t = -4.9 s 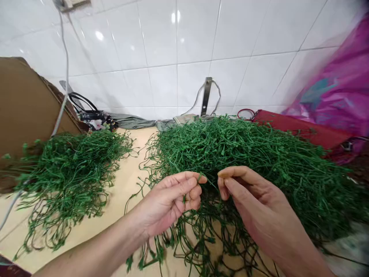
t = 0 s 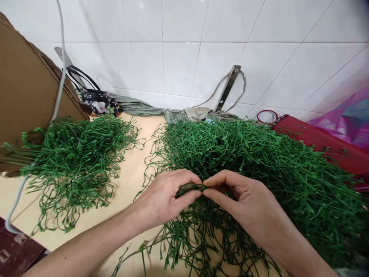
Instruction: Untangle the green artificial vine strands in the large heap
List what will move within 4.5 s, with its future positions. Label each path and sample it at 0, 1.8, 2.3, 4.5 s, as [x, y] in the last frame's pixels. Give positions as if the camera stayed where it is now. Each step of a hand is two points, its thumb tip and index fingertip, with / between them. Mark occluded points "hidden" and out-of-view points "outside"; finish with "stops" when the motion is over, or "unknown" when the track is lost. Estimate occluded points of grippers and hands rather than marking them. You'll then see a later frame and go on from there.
green artificial vine strand: [196, 187] [199, 216] [209, 182] [196, 180]
left hand: [200, 193]/[201, 190] [200, 205]/[192, 220] [205, 187]/[213, 183] [187, 173]/[182, 183]

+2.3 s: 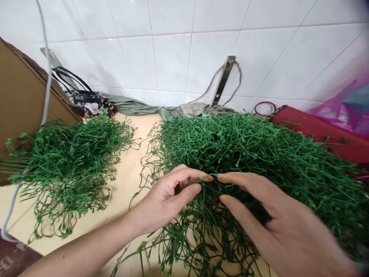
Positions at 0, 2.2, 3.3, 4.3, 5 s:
green artificial vine strand: [203, 182] [190, 180] [184, 175] [200, 176] [201, 166]
left hand: [199, 186]/[208, 182] [180, 173]/[176, 184] [181, 170]/[173, 179] [208, 179]/[200, 181] [199, 168]/[194, 168]
right hand: [220, 193]/[211, 181] [230, 198]/[223, 184] [248, 208]/[245, 202] [201, 180]/[204, 198] [208, 177]/[205, 165]

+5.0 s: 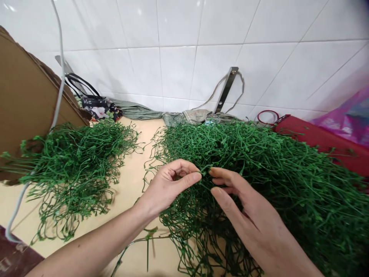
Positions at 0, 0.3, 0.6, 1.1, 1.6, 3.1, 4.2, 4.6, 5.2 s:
green artificial vine strand: [204, 173] [201, 183] [171, 181] [194, 182] [199, 169] [198, 190] [171, 152] [168, 138] [177, 175]
left hand: [203, 175]/[198, 176] [202, 176]/[198, 177] [184, 151]/[176, 159] [205, 162]/[203, 161] [196, 181]/[193, 176] [182, 184]/[178, 198] [168, 149]/[181, 152] [162, 127]/[179, 119] [178, 166]/[179, 170]
right hand: [212, 185]/[208, 173] [197, 182]/[200, 201] [189, 233]/[194, 252] [194, 189]/[189, 191] [201, 174]/[200, 182] [239, 230]/[225, 218] unknown

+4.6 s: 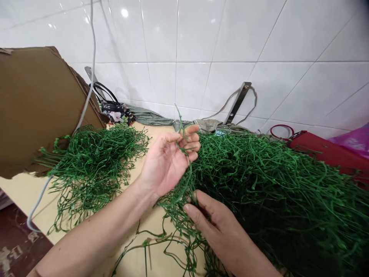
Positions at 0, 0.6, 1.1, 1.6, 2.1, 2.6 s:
green artificial vine strand: [184, 146] [190, 182] [198, 184] [202, 179] [199, 188] [197, 186]
left hand: [181, 136]/[197, 130] [192, 173]/[192, 177] [199, 184]/[196, 185] [199, 189]/[187, 202] [197, 188]/[196, 189] [194, 192]/[184, 203]
right hand: [187, 205]/[195, 219] [206, 194]/[208, 177] [204, 187]/[200, 191] [217, 188]/[208, 193] [212, 183]/[205, 186] [215, 194]/[208, 206]

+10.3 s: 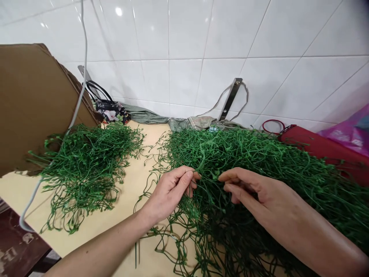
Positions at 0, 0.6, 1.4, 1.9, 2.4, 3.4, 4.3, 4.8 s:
green artificial vine strand: [205, 175] [202, 181] [202, 177] [201, 181] [198, 181] [197, 177] [197, 179] [203, 182]
left hand: [194, 171]/[198, 184] [198, 177]/[196, 191] [198, 179]/[196, 184] [198, 183]/[195, 188] [195, 182]/[192, 187] [201, 177]/[193, 183] [200, 180]/[191, 187] [205, 193]/[194, 198]
right hand: [228, 183]/[220, 186] [205, 180]/[204, 189] [218, 185]/[209, 174] [207, 180]/[203, 181] [204, 182]/[200, 185] [245, 169]/[235, 161] [212, 178]/[202, 187] [234, 165]/[222, 172]

